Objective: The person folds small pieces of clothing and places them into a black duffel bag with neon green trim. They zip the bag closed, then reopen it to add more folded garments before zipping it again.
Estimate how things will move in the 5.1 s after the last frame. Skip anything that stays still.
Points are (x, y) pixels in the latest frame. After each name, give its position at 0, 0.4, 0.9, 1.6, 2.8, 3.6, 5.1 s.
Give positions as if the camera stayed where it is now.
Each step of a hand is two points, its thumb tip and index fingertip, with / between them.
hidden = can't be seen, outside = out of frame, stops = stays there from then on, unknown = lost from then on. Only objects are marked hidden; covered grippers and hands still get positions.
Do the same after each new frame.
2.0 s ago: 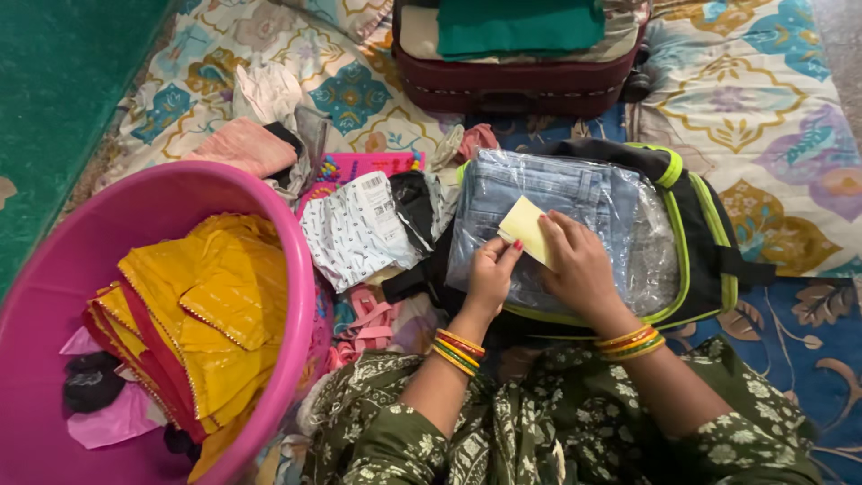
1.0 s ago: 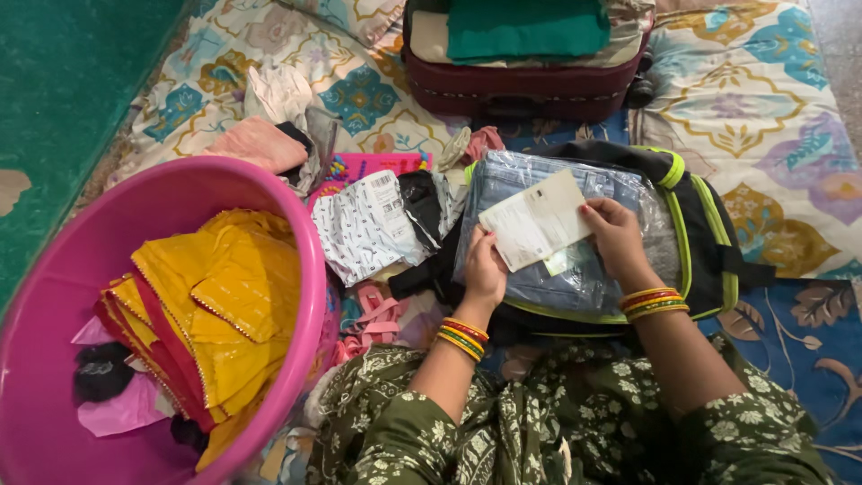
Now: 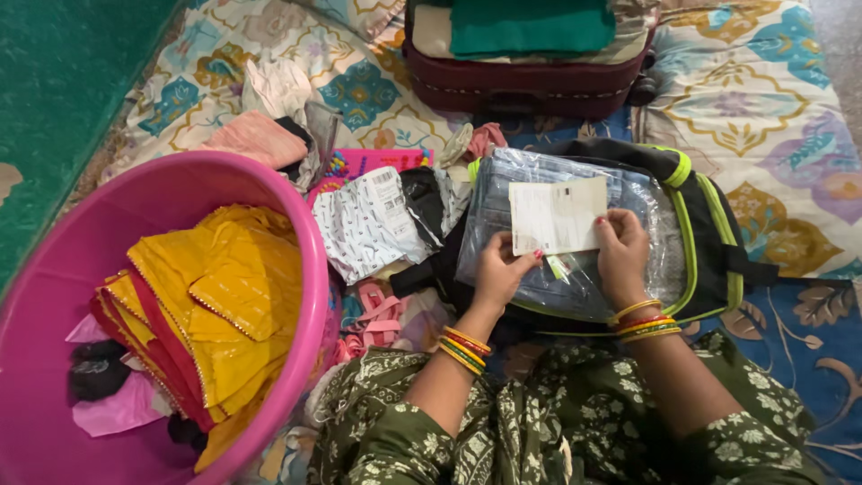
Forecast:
yellow-backed paper slip: (558, 216) (526, 229) (520, 235) (524, 236) (695, 229) (620, 235) (590, 236)
plastic-wrapped blue jeans: (563, 232) (563, 232) (563, 232) (563, 232) (579, 232) (571, 233) (596, 230)
left hand: (533, 253)/(524, 240) (483, 229)/(484, 226) (480, 229)/(484, 227) (483, 231)/(489, 225) (534, 256)/(516, 221) (490, 233)/(463, 215) (515, 228)/(498, 235)
right hand: (600, 220)/(600, 216) (555, 268)/(559, 253) (538, 277)/(537, 273) (541, 278)/(539, 272) (695, 238)/(707, 224) (628, 252)/(632, 225) (553, 265)/(560, 218)

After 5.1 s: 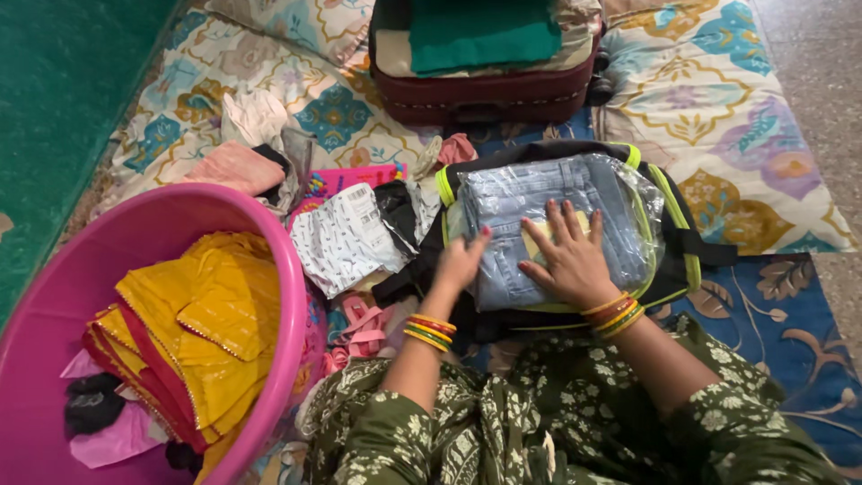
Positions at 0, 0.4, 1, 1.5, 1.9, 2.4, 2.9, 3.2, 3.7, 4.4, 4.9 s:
yellow-backed paper slip: (555, 236) (584, 252) stops
plastic-wrapped blue jeans: (555, 229) (566, 241) (559, 243) (559, 245) (563, 244) (561, 236) (558, 241) (565, 247) (578, 259) (588, 265) (605, 267)
white printed plastic mailer bag: (357, 234) (357, 234) (343, 240) (360, 233) (651, 129) (835, 410) hidden hidden hidden hidden hidden
left hand: (486, 233)/(472, 241) (454, 197)/(444, 191) (402, 212)/(385, 183) (360, 246)/(354, 238) (629, 204)/(605, 163) (465, 173)/(436, 167) (482, 165)/(475, 154) (502, 199)/(512, 184) (531, 193)/(534, 190) (526, 235)/(527, 238) (510, 282)/(514, 275)
right hand: (521, 266)/(524, 220) (508, 258)/(527, 208) (498, 261)/(509, 214) (497, 261)/(509, 216) (502, 259)/(511, 216) (499, 256)/(510, 211) (497, 256)/(508, 211) (499, 258)/(514, 214) (491, 278)/(504, 225) (494, 257)/(506, 237) (521, 272)/(531, 269)

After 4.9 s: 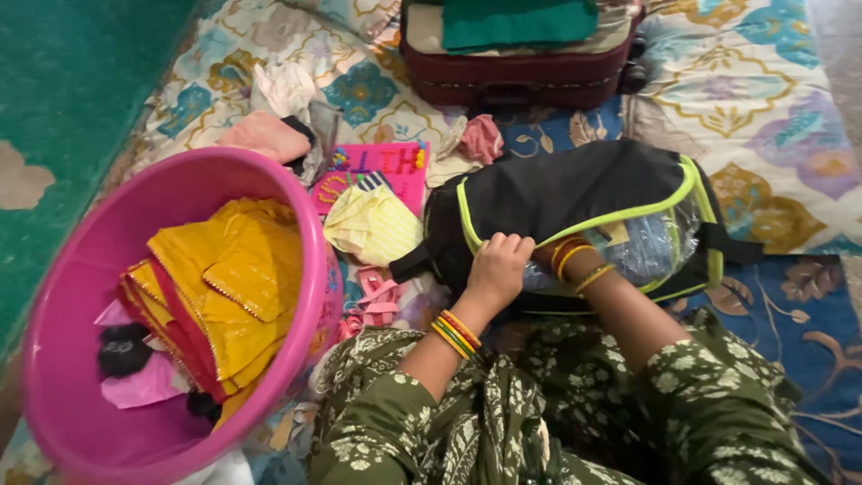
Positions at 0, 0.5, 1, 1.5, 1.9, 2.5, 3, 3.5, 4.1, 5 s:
plastic-wrapped blue jeans: (617, 251) (615, 247) (611, 241) (581, 242) (581, 260) (589, 261) (589, 257) (577, 246) (572, 256) (538, 263)
black duffel bag with neon green trim: (574, 226) (565, 225) (566, 221) (557, 229) (562, 230) (569, 234) (567, 231) (560, 228) (544, 233) (550, 236)
left hand: (521, 255)/(526, 249) (531, 249)/(531, 244) (514, 258)/(525, 247) (516, 306)/(518, 294) (516, 310)/(518, 307) (519, 307)/(519, 307) (525, 303)/(520, 297) (609, 274)/(634, 242) (607, 288)/(639, 251) (638, 287)/(633, 278)
right hand: (532, 251)/(542, 248) (514, 289)/(517, 258) (517, 271)/(530, 257) (503, 268)/(488, 236) (512, 288)/(487, 267) (532, 300)/(509, 287) (532, 296)/(512, 280) (620, 315)/(603, 301) (639, 326)/(620, 307) (671, 311)/(641, 281)

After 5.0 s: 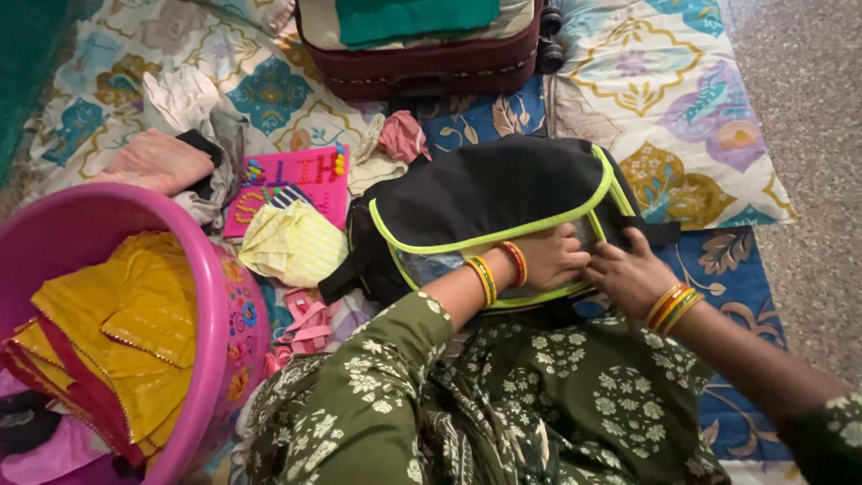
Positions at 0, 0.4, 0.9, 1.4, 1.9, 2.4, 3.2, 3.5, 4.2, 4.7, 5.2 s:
plastic-wrapped blue jeans: (474, 267) (470, 270) (472, 264) (476, 269) (453, 283) (459, 278) stops
left hand: (578, 277)/(572, 267) (574, 287)/(573, 271) (577, 279)/(586, 253) (530, 274)/(513, 234) (518, 285)/(507, 267) (562, 269)/(547, 266) (597, 251)/(578, 202) (593, 250)/(582, 204) (575, 205)/(597, 207) (582, 254)/(595, 252) (591, 221)/(589, 212)
right hand: (612, 297)/(581, 268) (585, 299)/(581, 289) (585, 271)/(571, 265) (505, 233)/(496, 217) (521, 280)/(514, 275) (512, 280)/(511, 266) (584, 172)/(571, 163) (588, 181)/(595, 177) (617, 236)/(618, 231) (619, 276)/(617, 269) (604, 284)/(599, 271)

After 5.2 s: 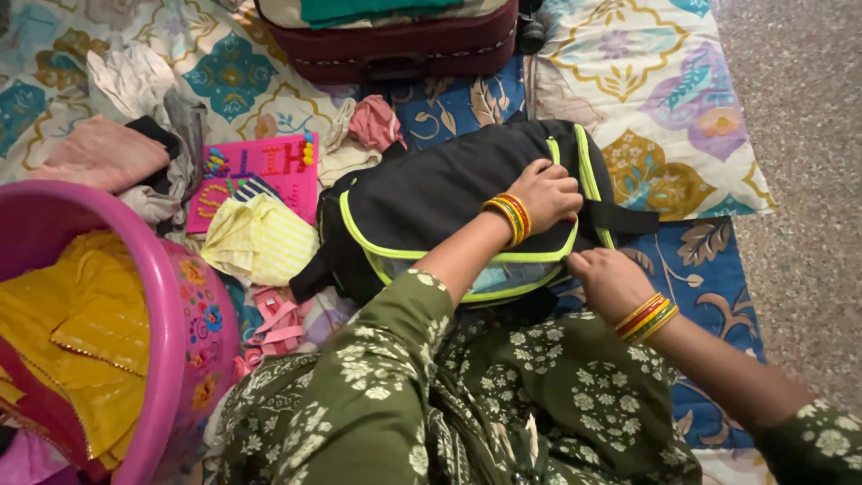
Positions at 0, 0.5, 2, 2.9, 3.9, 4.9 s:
left hand: (572, 220)/(570, 210) (555, 269)/(566, 221) (551, 273)/(548, 263) (554, 259)/(557, 262) (551, 272)/(543, 270) (519, 273)/(511, 275)
right hand: (585, 284)/(580, 271) (570, 275)/(572, 271) (555, 278)/(569, 280) (581, 273)/(569, 259) (567, 272)/(556, 254) (561, 264)/(555, 254)

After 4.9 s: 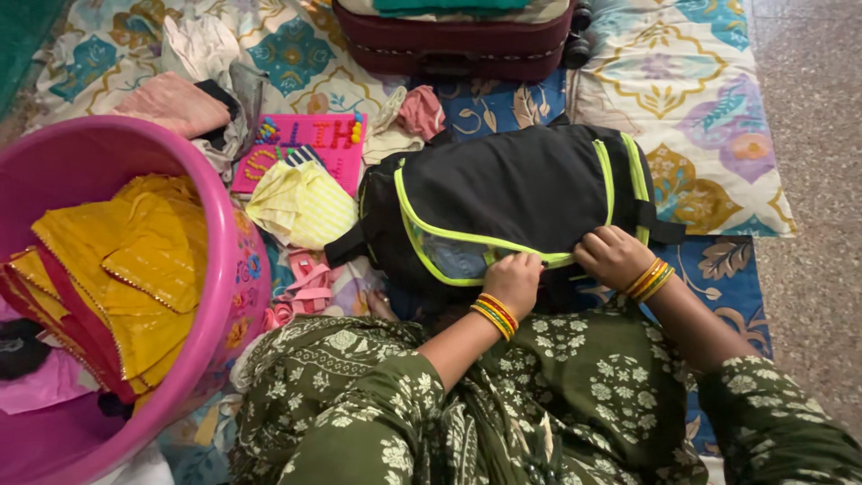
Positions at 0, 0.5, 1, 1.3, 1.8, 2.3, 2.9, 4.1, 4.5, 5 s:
left hand: (544, 266)/(535, 267) (507, 268)/(500, 270) (463, 269)/(456, 269) (448, 271)/(438, 269) (452, 274)/(446, 270) (452, 271)/(446, 270) (451, 273)/(443, 271) (395, 196)/(381, 201) (393, 195)/(390, 197) (381, 187)/(369, 162)
right hand: (586, 261)/(581, 250) (584, 260)/(580, 251) (583, 259)/(582, 252) (585, 265)/(585, 259) (456, 278)/(451, 263) (470, 275)/(467, 262) (463, 278)/(464, 267) (472, 277)/(471, 267) (400, 212)/(394, 190) (401, 212)/(398, 206)

